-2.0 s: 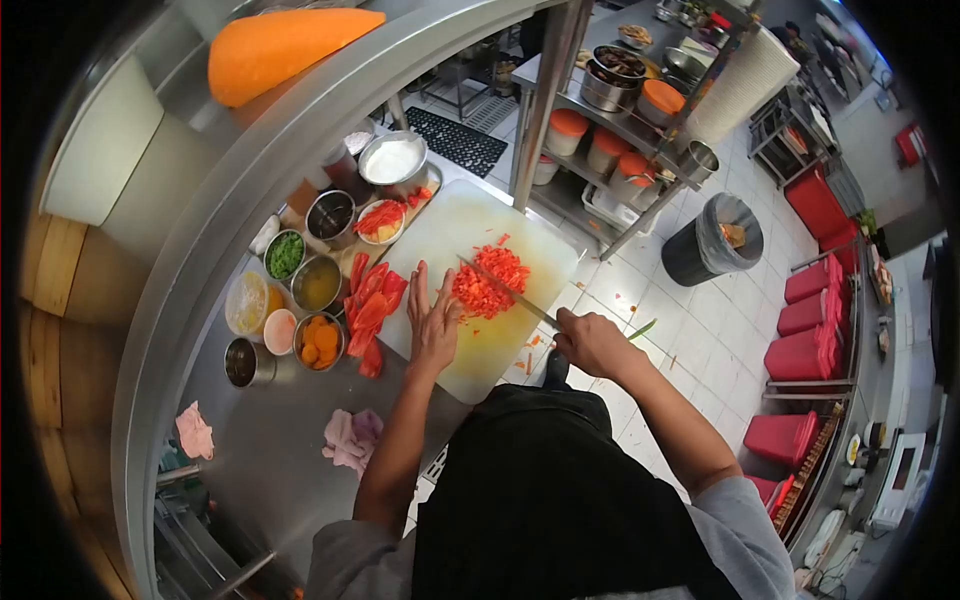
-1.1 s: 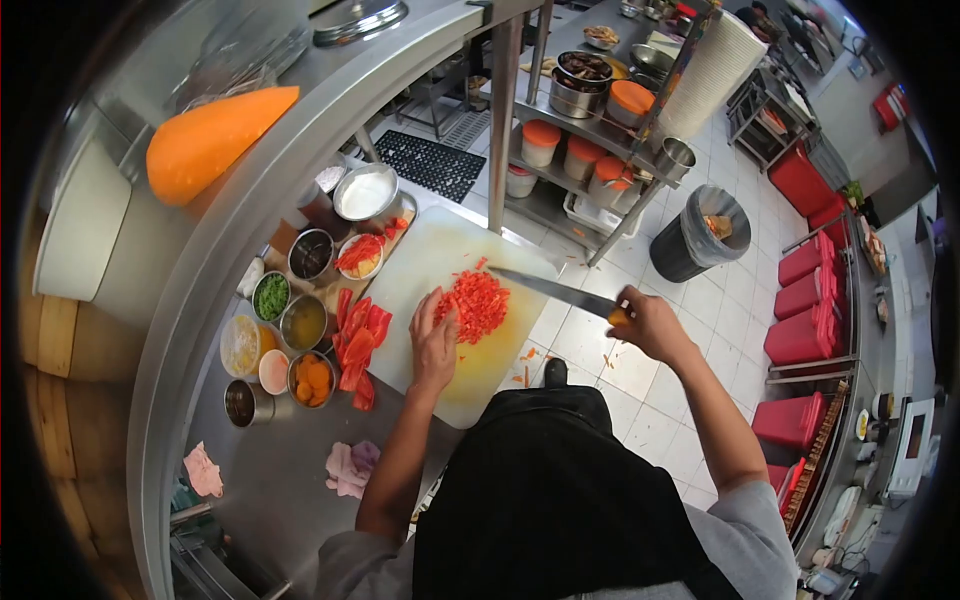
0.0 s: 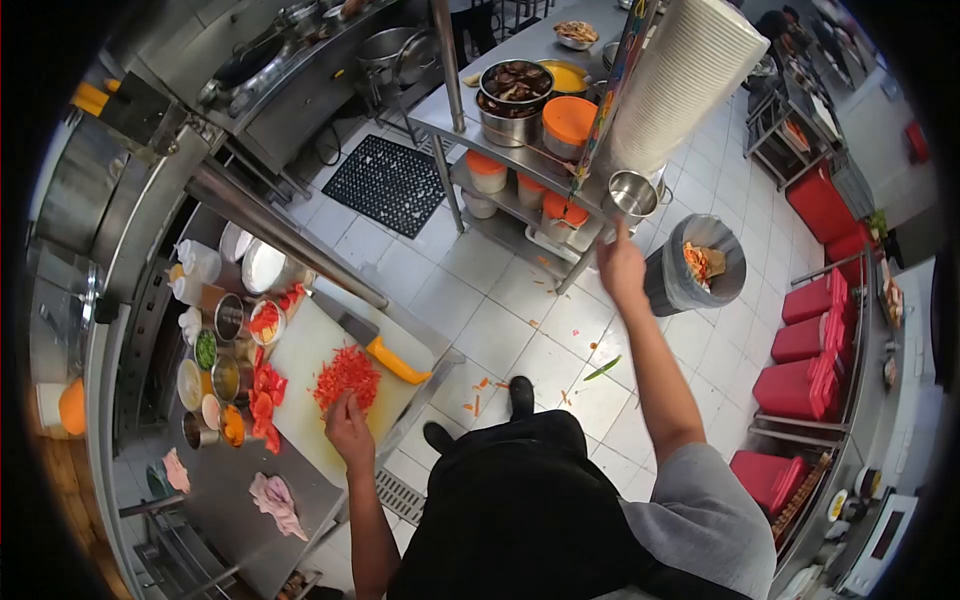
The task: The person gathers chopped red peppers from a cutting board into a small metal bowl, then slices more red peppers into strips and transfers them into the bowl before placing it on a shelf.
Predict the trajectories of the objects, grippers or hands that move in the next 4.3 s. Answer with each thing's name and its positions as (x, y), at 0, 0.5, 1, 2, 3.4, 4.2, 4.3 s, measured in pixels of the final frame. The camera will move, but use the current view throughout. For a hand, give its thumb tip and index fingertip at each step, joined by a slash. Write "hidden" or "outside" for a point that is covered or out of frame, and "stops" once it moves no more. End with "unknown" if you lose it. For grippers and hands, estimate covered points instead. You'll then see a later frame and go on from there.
small steel bowl: (630, 196) (583, 261) (397, 497) (441, 464) (411, 440) stops
pile of diced red pepper: (346, 381) (346, 381) (346, 381) (346, 381) (340, 405) (350, 412) (343, 413)
left hand: (353, 402)/(346, 389) (357, 423)/(325, 401) (382, 502)/(386, 489) (417, 469)/(431, 460) (396, 436)/(405, 420) (392, 445)/(402, 428) (391, 443)/(402, 428)
right hand: (596, 242)/(612, 216) (601, 302)/(597, 292) (371, 407)/(357, 382) (326, 346)/(312, 326) (377, 434)/(370, 415) (320, 402)/(313, 385) (333, 413)/(326, 392)

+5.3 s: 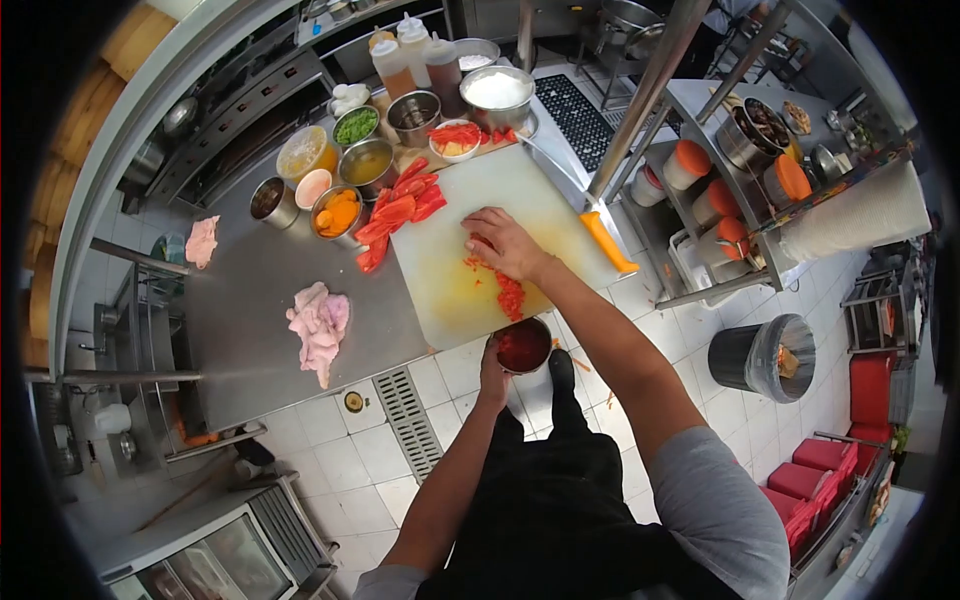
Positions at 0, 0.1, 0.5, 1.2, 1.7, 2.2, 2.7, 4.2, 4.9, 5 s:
small steel bowl: (522, 345) (522, 345) (511, 351) (502, 350) (502, 351) (531, 375) (679, 366) (848, 260) hidden hidden
small steel bowl: hidden hidden hidden hidden hidden hidden hidden (753, 328) (383, 335) (340, 324)
pile of diced red pepper: (507, 291) (507, 297) (500, 320) (502, 352) (499, 355) (526, 380) (668, 365) (844, 259) hidden hidden
left hand: (490, 338)/(505, 327) (492, 338)/(506, 328) (490, 337)/(505, 329) (468, 343)/(483, 333) (470, 343)/(482, 335) (503, 351)/(522, 349) (544, 376)/(533, 373) (766, 354)/(763, 346) (460, 359)/(456, 359) (386, 337)/(385, 337)
right hand: (471, 242)/(468, 222) (475, 261)/(471, 240) (499, 339)/(499, 312) (465, 303)/(462, 295) (552, 255)/(549, 239) (553, 399)/(547, 382) (673, 396)/(681, 388) (844, 274)/(845, 275) (822, 272)/(821, 271) (786, 303)/(781, 303)

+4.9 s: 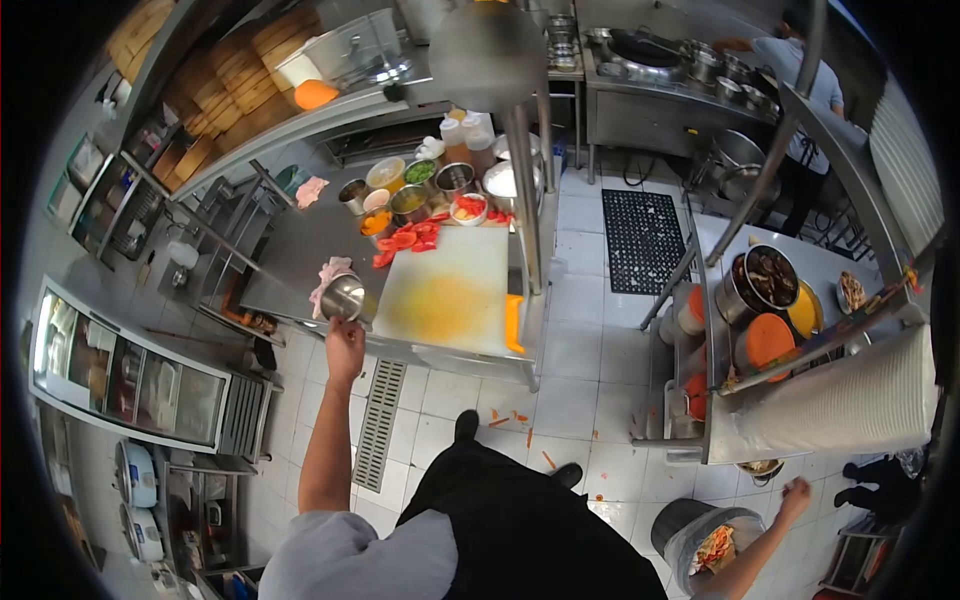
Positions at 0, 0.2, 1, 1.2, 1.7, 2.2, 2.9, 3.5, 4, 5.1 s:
chef's knife with orange handle: (514, 288) (514, 288) (510, 283) (495, 299) (474, 323) (506, 356) (483, 302) stops
small steel bowl: (342, 297) (335, 284) (350, 255) stops
red bell pepper piece: hidden hidden hidden hidden (402, 233) (464, 312) (471, 316) stops
left hand: (360, 329)/(360, 329) (346, 301)/(346, 302) (352, 263)/(350, 256) (404, 248)/(406, 236) (405, 237)/(407, 229) (458, 306)/(476, 299) (465, 312)/(471, 302) stops
right hand: (796, 476)/(797, 475) (711, 482)/(707, 481) (510, 330)/(518, 304) (484, 348)/(497, 335) (468, 368)/(480, 368) (496, 408)/(511, 404) (477, 344)/(491, 341) (481, 339)/(491, 337) (472, 343)/(483, 342) (473, 339)/(483, 336)

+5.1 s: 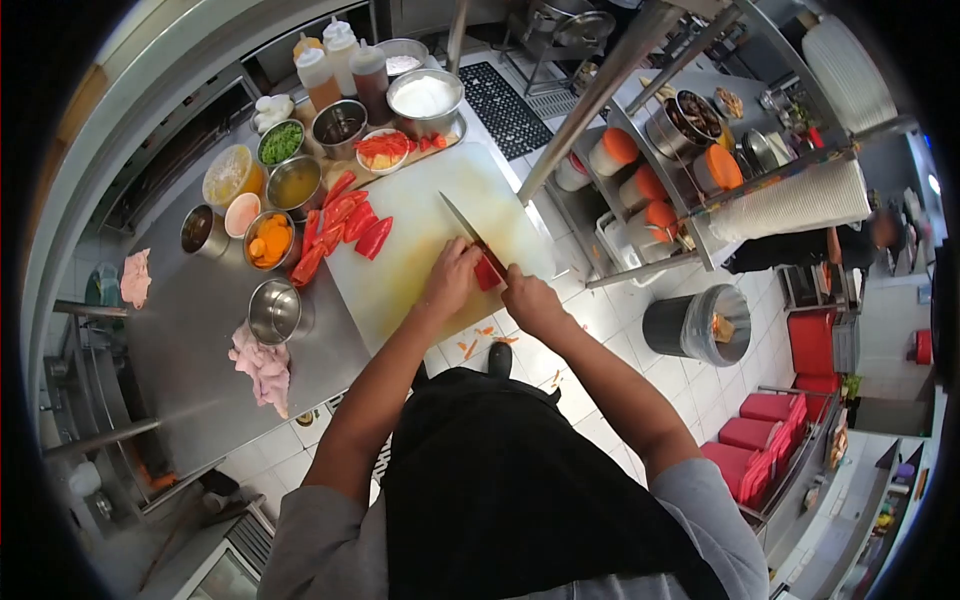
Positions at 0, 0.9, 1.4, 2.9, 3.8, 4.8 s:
chef's knife with orange handle: (485, 250) (478, 247) (480, 253) (476, 253) (467, 268) (468, 257)
red bell pepper piece: (487, 271) (485, 271) (488, 270) (491, 265) (494, 253) (494, 253)
red bell pepper piece: (374, 237) (374, 237) (374, 237) (374, 237) (384, 235) (464, 278)
left hand: (472, 264)/(477, 259) (472, 265)/(474, 258) (466, 269)/(475, 259) (470, 270)/(476, 262) (388, 253)/(379, 234) (457, 276)/(458, 271)
right hand: (509, 290)/(515, 279) (500, 291)/(509, 283) (501, 299)/(509, 289) (499, 303)/(508, 291) (492, 306)/(499, 297) (486, 302)/(493, 294)

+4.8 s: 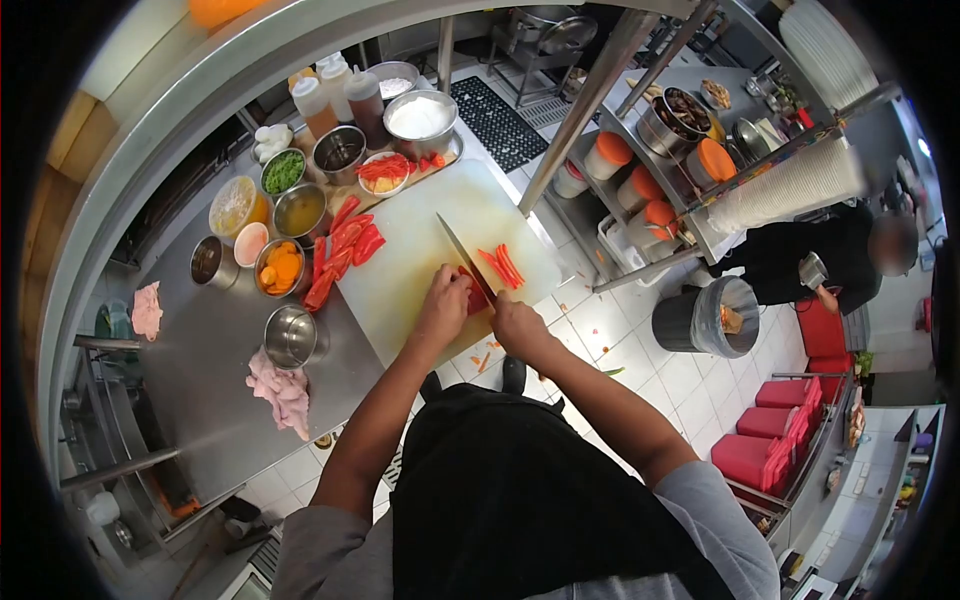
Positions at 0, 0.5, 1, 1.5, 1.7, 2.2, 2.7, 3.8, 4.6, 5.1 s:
right hand: (496, 314)/(503, 306) (494, 313)/(506, 306) (485, 307)/(494, 298) (487, 315)/(495, 309) (484, 311)/(494, 304) (480, 316)/(491, 310) (475, 317)/(487, 310) (473, 317)/(485, 313) (474, 311)/(487, 303) (467, 321)/(481, 316)

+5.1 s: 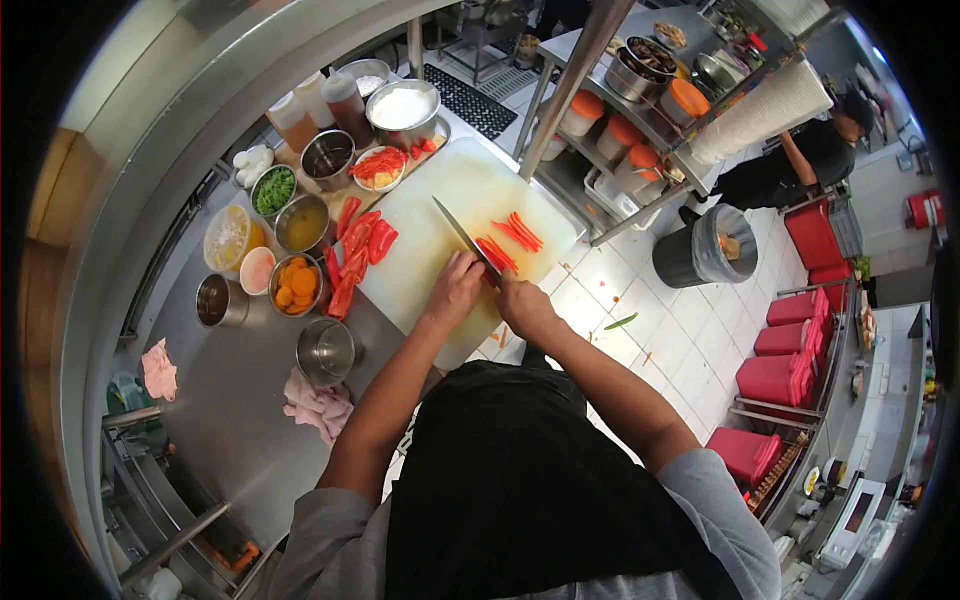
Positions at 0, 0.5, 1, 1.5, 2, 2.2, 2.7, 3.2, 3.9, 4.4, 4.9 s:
red bell pepper piece: (381, 240) (381, 240) (381, 240) (396, 234) (473, 269) (480, 270) (483, 273) (486, 274) (486, 277) (484, 277) (478, 278)
left hand: (478, 274)/(482, 268) (478, 275)/(482, 268) (439, 262)/(439, 249) (393, 245)/(385, 223) (469, 271)/(463, 258) (473, 275)/(471, 264) (475, 278)/(473, 267) (470, 267)/(471, 268) (470, 270)/(474, 264) (466, 272)/(468, 266) (465, 270)/(466, 268)
right hand: (498, 293)/(509, 285) (496, 290)/(509, 282) (496, 276)/(509, 271) (514, 282)/(522, 276) (511, 284)/(518, 272) (508, 281)/(517, 270) (512, 287)/(517, 277) (508, 284)/(516, 276) (506, 293)/(511, 285) (501, 292)/(507, 280) (495, 291)/(499, 283)

